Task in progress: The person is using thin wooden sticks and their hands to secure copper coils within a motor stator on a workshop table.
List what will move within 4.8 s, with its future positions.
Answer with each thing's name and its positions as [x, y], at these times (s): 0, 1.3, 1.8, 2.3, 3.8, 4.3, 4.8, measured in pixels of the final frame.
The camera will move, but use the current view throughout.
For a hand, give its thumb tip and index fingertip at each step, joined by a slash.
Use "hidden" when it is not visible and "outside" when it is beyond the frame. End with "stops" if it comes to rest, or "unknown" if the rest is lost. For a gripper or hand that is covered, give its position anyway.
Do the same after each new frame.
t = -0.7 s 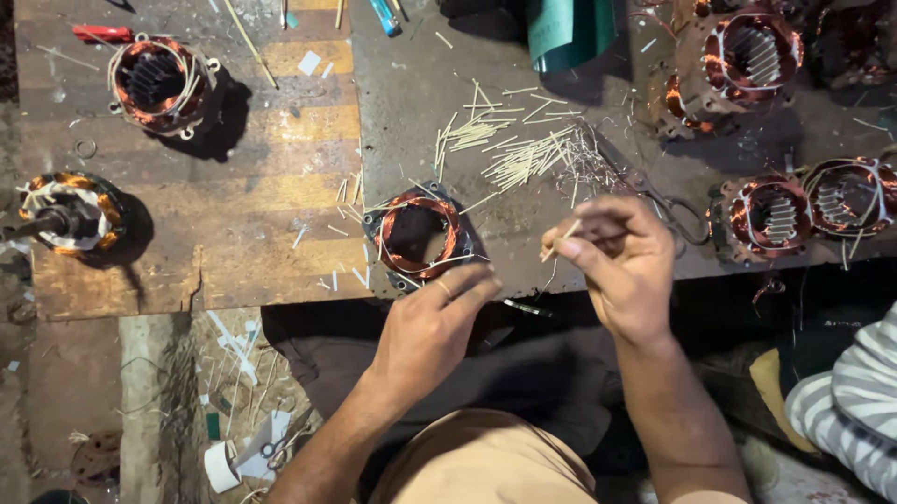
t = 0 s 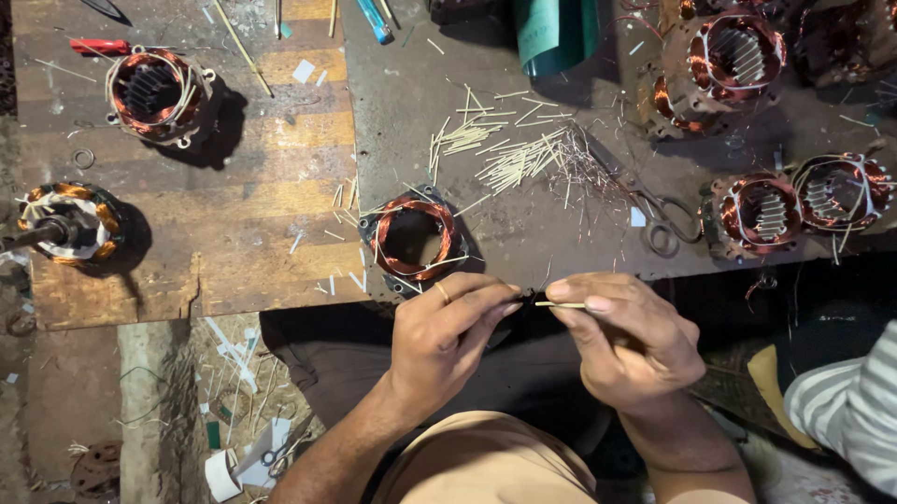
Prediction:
thin pale wooden stick: [561, 304] [545, 305] [540, 294] hidden hidden hidden hidden
left hand: [510, 306]/[513, 288] [511, 307]/[509, 293] [496, 302]/[489, 275] [511, 302]/[516, 282] [453, 297]/[458, 287] [463, 302]/[464, 288] [391, 304]/[398, 298]
right hand: [564, 303]/[601, 289] [547, 310]/[573, 294] [537, 298]/[575, 268] [509, 303]/[537, 255] [489, 306]/[488, 298] [508, 288]/[501, 283] [498, 278]/[492, 259]

